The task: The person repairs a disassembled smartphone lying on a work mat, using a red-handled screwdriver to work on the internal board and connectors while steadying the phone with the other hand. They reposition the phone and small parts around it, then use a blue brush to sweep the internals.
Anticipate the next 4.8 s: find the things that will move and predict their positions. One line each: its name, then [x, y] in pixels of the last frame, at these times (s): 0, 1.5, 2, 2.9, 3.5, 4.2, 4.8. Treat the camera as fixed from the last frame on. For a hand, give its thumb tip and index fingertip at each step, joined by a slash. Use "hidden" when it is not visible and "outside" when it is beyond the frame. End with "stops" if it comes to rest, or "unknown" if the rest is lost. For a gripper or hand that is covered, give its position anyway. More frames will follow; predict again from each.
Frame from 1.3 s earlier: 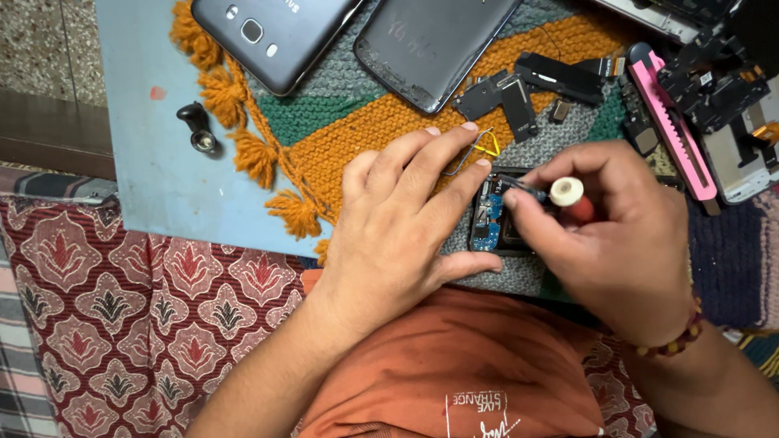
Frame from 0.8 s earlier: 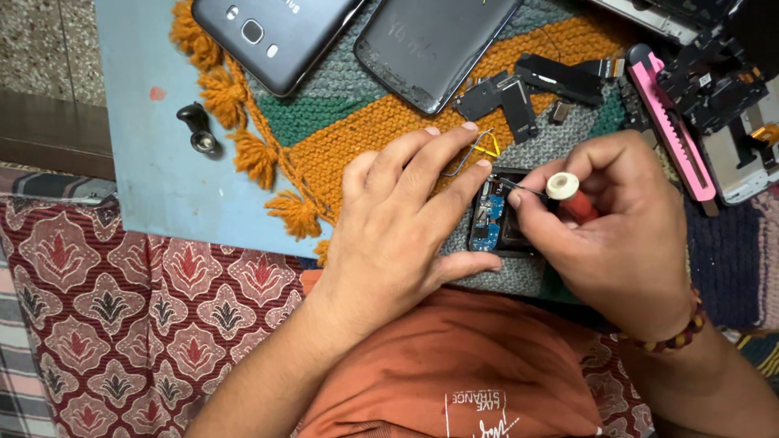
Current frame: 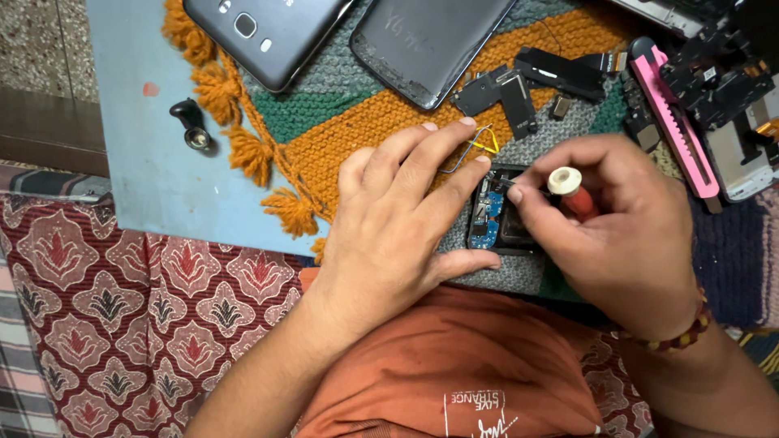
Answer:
red-handled screwdriver: [568, 192] [571, 190] [564, 191] [595, 277] [554, 300] [585, 284] [584, 286]
right hand: [518, 186]/[539, 165] [538, 192]/[587, 168] [530, 186]/[581, 161] [536, 278]/[518, 216] [505, 295]/[503, 219] [524, 287]/[501, 222] [560, 259]/[508, 228]

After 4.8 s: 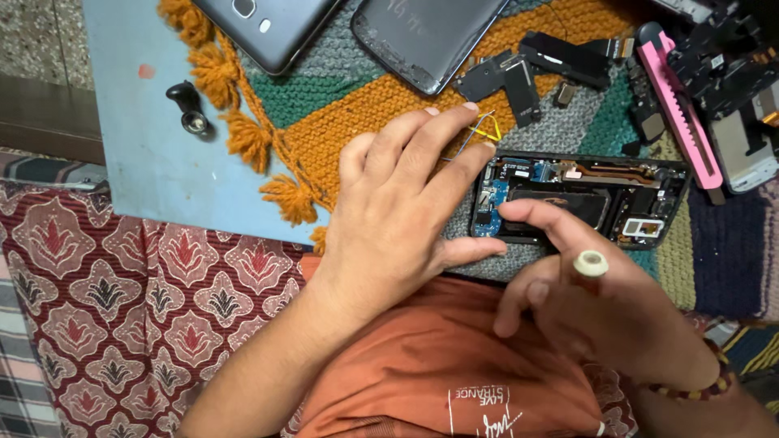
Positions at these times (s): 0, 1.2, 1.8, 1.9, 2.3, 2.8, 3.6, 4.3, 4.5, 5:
red-handled screwdriver: [588, 274] outside outside stops
blue toothbrush: hidden outside [685, 185] [660, 199] [559, 259] [523, 247] [519, 240] [514, 245] [526, 251] [500, 231]
left hand: [501, 248]/[484, 145] [484, 251]/[468, 147] [491, 245]/[477, 141] [489, 242]/[482, 138] [482, 239]/[477, 138] [485, 238]/[477, 138] [486, 240]/[477, 138] [482, 243]/[467, 137] [481, 243]/[468, 137] [474, 234]/[455, 132]
right hand: [560, 252]/[508, 220] [758, 218]/[760, 211] unknown

